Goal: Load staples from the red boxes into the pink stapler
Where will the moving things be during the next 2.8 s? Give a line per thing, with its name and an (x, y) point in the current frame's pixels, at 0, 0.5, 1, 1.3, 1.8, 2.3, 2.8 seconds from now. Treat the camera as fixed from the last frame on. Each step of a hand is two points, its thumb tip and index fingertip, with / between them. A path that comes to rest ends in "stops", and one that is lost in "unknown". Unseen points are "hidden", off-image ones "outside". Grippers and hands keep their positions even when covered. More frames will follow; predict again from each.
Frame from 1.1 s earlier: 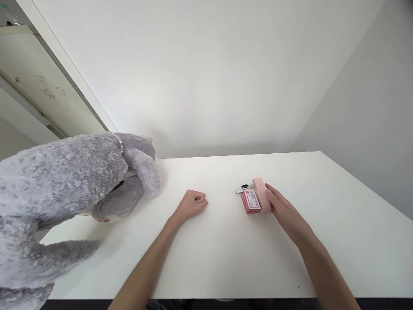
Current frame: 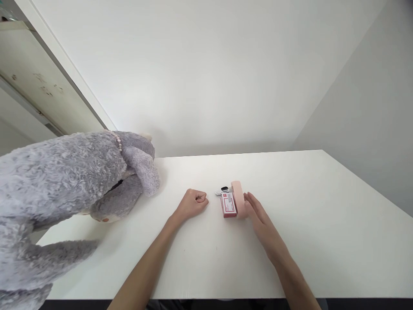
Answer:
red and white staple box: (228, 204) (228, 204) (228, 204) (228, 204) (228, 204) (223, 202) (176, 191)
left hand: (203, 202)/(194, 199) (206, 202)/(199, 205) (210, 204)/(208, 207) (211, 206)/(209, 210) (223, 220)/(218, 199) (219, 216)/(210, 199) (176, 203)/(164, 193)
right hand: (248, 201)/(248, 193) (261, 232)/(259, 214) (260, 238)/(257, 220) (261, 238)/(257, 221) (260, 242)/(256, 222) stops

